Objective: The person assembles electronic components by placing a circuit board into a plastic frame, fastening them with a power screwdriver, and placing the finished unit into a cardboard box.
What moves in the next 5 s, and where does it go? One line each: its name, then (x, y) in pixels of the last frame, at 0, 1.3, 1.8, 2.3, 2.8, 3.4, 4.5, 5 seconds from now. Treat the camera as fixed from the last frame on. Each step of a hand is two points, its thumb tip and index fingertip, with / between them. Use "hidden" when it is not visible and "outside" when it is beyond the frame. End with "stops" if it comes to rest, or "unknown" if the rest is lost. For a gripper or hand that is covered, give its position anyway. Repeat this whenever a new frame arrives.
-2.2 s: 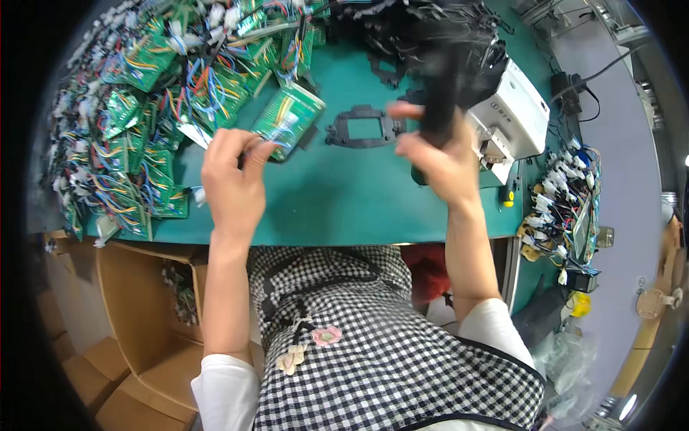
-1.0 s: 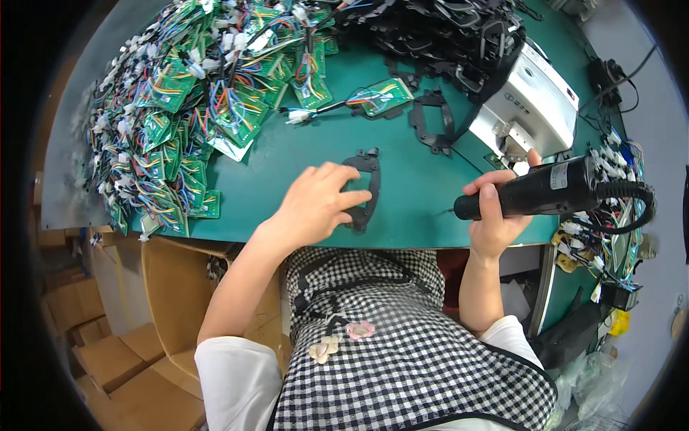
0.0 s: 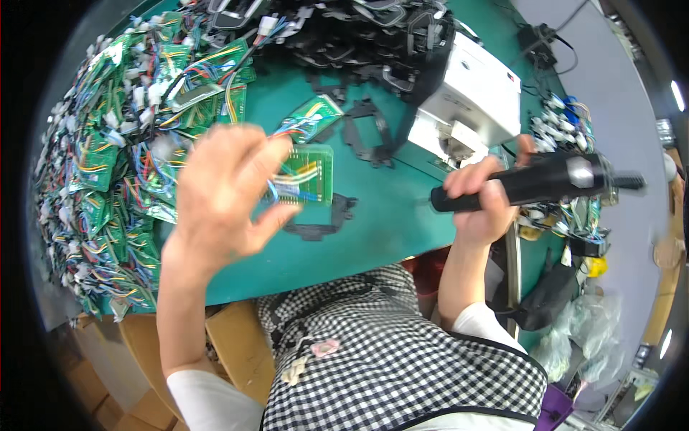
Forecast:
black electric screwdriver: (527, 183) (461, 145) (549, 180) (503, 196) (466, 180) (539, 142) (572, 151) (449, 201)
black plastic frame: (318, 218) (344, 208) (351, 207) (357, 212) (357, 217) (353, 213) stops
green circuit board with wires: (301, 176) (343, 206) (347, 206) (355, 209) (355, 213) (350, 210) stops
left hand: (285, 202)/(277, 145) (344, 229)/(332, 191) (342, 231)/(337, 189) (340, 235)/(336, 197) (344, 241)/(339, 204) (339, 233)/(327, 210) (341, 231)/(331, 200) (351, 229)/(338, 196)
right hand: (494, 190)/(527, 136) (393, 149)/(448, 91) (514, 163)/(557, 116) (448, 194)/(502, 134) (394, 199)/(430, 130) (490, 136)/(539, 96) (533, 125)/(574, 101) (380, 208)/(442, 128)

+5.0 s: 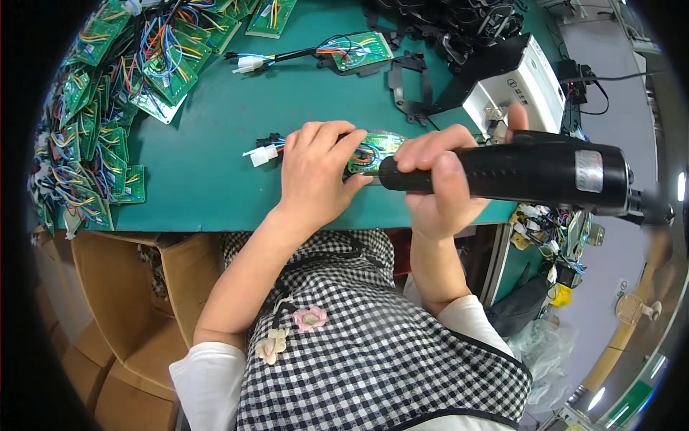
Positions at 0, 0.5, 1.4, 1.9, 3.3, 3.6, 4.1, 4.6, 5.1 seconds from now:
black electric screwdriver: (511, 172) (473, 105) (359, 217) (596, 190) (556, 190) (551, 204) (543, 206) (534, 188) (519, 147)
black plastic frame: (372, 157) (372, 122) (371, 51) stops
green circuit board with wires: (372, 153) (372, 116) (372, 44) stops
black plastic frame: (410, 86) (410, 86) (360, 164) (366, 168) (366, 168) (366, 168) (376, 173) stops
green circuit board with wires: (271, 17) (271, 17) (322, 11) (353, 10) (246, 121) (251, 123) (372, 171) stops
left hand: (360, 179)/(362, 137) (354, 170)/(363, 145) (270, 11)/(293, 12) outside (264, 91)/(262, 47) (240, 156)/(236, 108) (342, 178)/(370, 145) (344, 186)/(372, 151) (343, 185)/(368, 151)
right hand: (445, 154)/(516, 103) (352, 157)/(387, 68) (400, 221)/(366, 180) (575, 152)/(612, 154) (544, 190)/(563, 145) (549, 219)/(563, 157) (523, 189)/(556, 151) (502, 173)/(540, 135) (426, 170)/(450, 93)

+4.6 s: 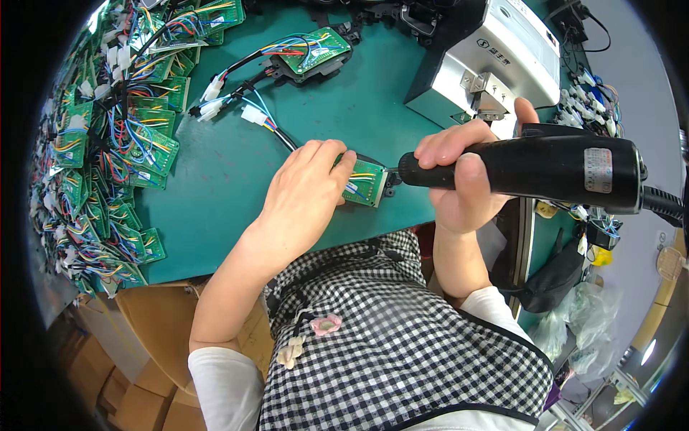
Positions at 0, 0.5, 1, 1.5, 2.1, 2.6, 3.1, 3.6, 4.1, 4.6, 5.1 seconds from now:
black electric screwdriver: (524, 168) (496, 119) (600, 95) (526, 160) (614, 160) (562, 170) (517, 142) (512, 135) (596, 92) (458, 87) (353, 41)
black plastic frame: (362, 183) (359, 182) (363, 167) (363, 169) (361, 170) (362, 166) (363, 170) (361, 169) (355, 161) (358, 168) (359, 182)
green circuit board with wires: (360, 182) (357, 181) (360, 166) (360, 165) (359, 166) (360, 161) (362, 167) (360, 166) (353, 157) (356, 163) (354, 177)
left hand: (332, 198)/(348, 157) (332, 196)/(346, 157) (340, 192)/(344, 144) (338, 187)/(340, 149) (331, 193)/(335, 152) (337, 185)/(338, 143) (337, 193)/(340, 151) (338, 192)/(341, 148) (332, 186)/(326, 158) (349, 192)/(339, 166) (349, 192)/(345, 166)
right hand: (473, 161)/(524, 95) (384, 178)/(393, 80) (545, 66)/(590, 40) (458, 159)/(512, 87) (604, 131)/(635, 106) (534, 162)/(566, 98) (446, 142)/(495, 75) (415, 160)/(453, 79) (544, 64)/(586, 39) (344, 110)/(415, 14) (287, 149)/(281, 75)

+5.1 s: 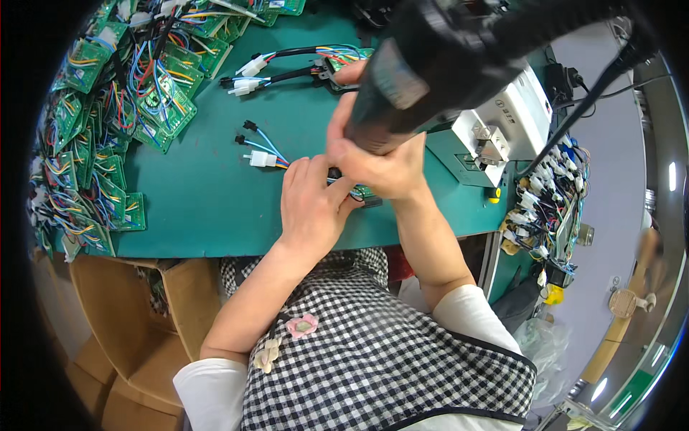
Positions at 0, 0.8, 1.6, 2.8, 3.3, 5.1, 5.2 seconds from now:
black electric screwdriver: (420, 75) (543, 201) (480, 189) (508, 228) (504, 237) (546, 200) (537, 195)
black plastic frame: (364, 194) (369, 171) (370, 170) (373, 174) (373, 174) (366, 64) (356, 67)
green circuit board with wires: (361, 189) (368, 167) (370, 165) (372, 171) (372, 171) (368, 58) (357, 62)
left hand: (349, 202)/(354, 177) (348, 186)/(354, 124) (358, 193)/(364, 131) (361, 218)/(356, 213) (359, 224)/(355, 215) (337, 86)/(346, 50) (334, 86)/(344, 52)
right hand: (332, 148)/(344, 80) (526, 187)/(554, 146) (404, 177)/(468, 118) (510, 233)/(534, 163) (496, 238)/(528, 169) (535, 202)/(558, 156) (520, 194)/(543, 149)

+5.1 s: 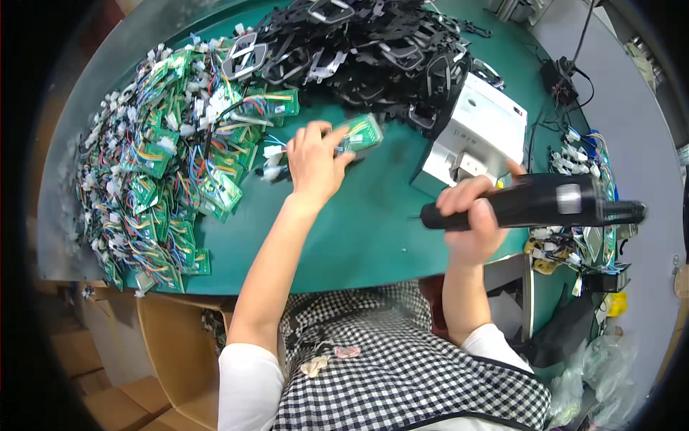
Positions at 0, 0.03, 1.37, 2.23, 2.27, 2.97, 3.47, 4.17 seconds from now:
black electric screwdriver: (517, 204) (509, 202) (477, 219) (552, 185) (551, 188) (461, 195) (421, 169) (423, 172)
green circuit board with wires: (221, 191) (221, 191) (221, 191) (213, 190) (212, 203) (344, 240) stops
left hand: (345, 162)/(343, 132) (344, 162)/(343, 134) (346, 229)/(354, 210) (238, 212)/(211, 167) (238, 223)/(203, 177) (341, 260)/(337, 226) stops
right hand: (497, 209)/(523, 158) (482, 206)/(508, 158) (436, 218)/(479, 177) (502, 176)/(556, 135) (494, 180)/(547, 132) (411, 190)/(474, 139) (366, 184)/(404, 128) (367, 186)/(413, 124)

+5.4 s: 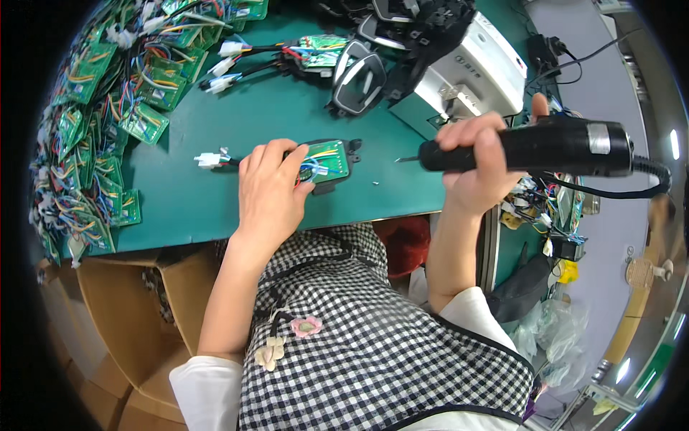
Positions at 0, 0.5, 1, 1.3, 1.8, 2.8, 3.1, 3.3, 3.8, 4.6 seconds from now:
black electric screwdriver: (530, 150) (454, 108) (421, 113) (327, 196) (549, 93) (333, 58) (574, 127) (543, 90) (438, 153) (470, 93)
black plastic frame: (323, 166) (321, 166) (316, 165) (319, 165) (324, 164) (320, 181) (325, 157) (321, 156) (319, 156) (309, 156)
green circuit board with wires: (321, 162) (322, 167) (310, 162) (313, 162) (317, 161) (318, 181) (324, 157) (320, 154) (327, 153) (313, 149)
left hand: (302, 188)/(302, 149) (304, 194)/(304, 155) (299, 187)/(300, 152) (312, 187)/(298, 157) (296, 188)/(291, 156) (314, 189)/(308, 164) (305, 184)/(299, 134) (305, 184)/(294, 124) (324, 181)/(306, 118) (302, 174)/(291, 118)
right hand: (485, 131)/(532, 98) (358, 143)/(400, 74) (338, 166)/(344, 107) (326, 215)/(305, 152) (494, 76)/(541, 57) (267, 135)/(274, 61) (542, 93)/(579, 85) (498, 77)/(534, 56) (346, 149)/(431, 78) (376, 87)/(397, 56)

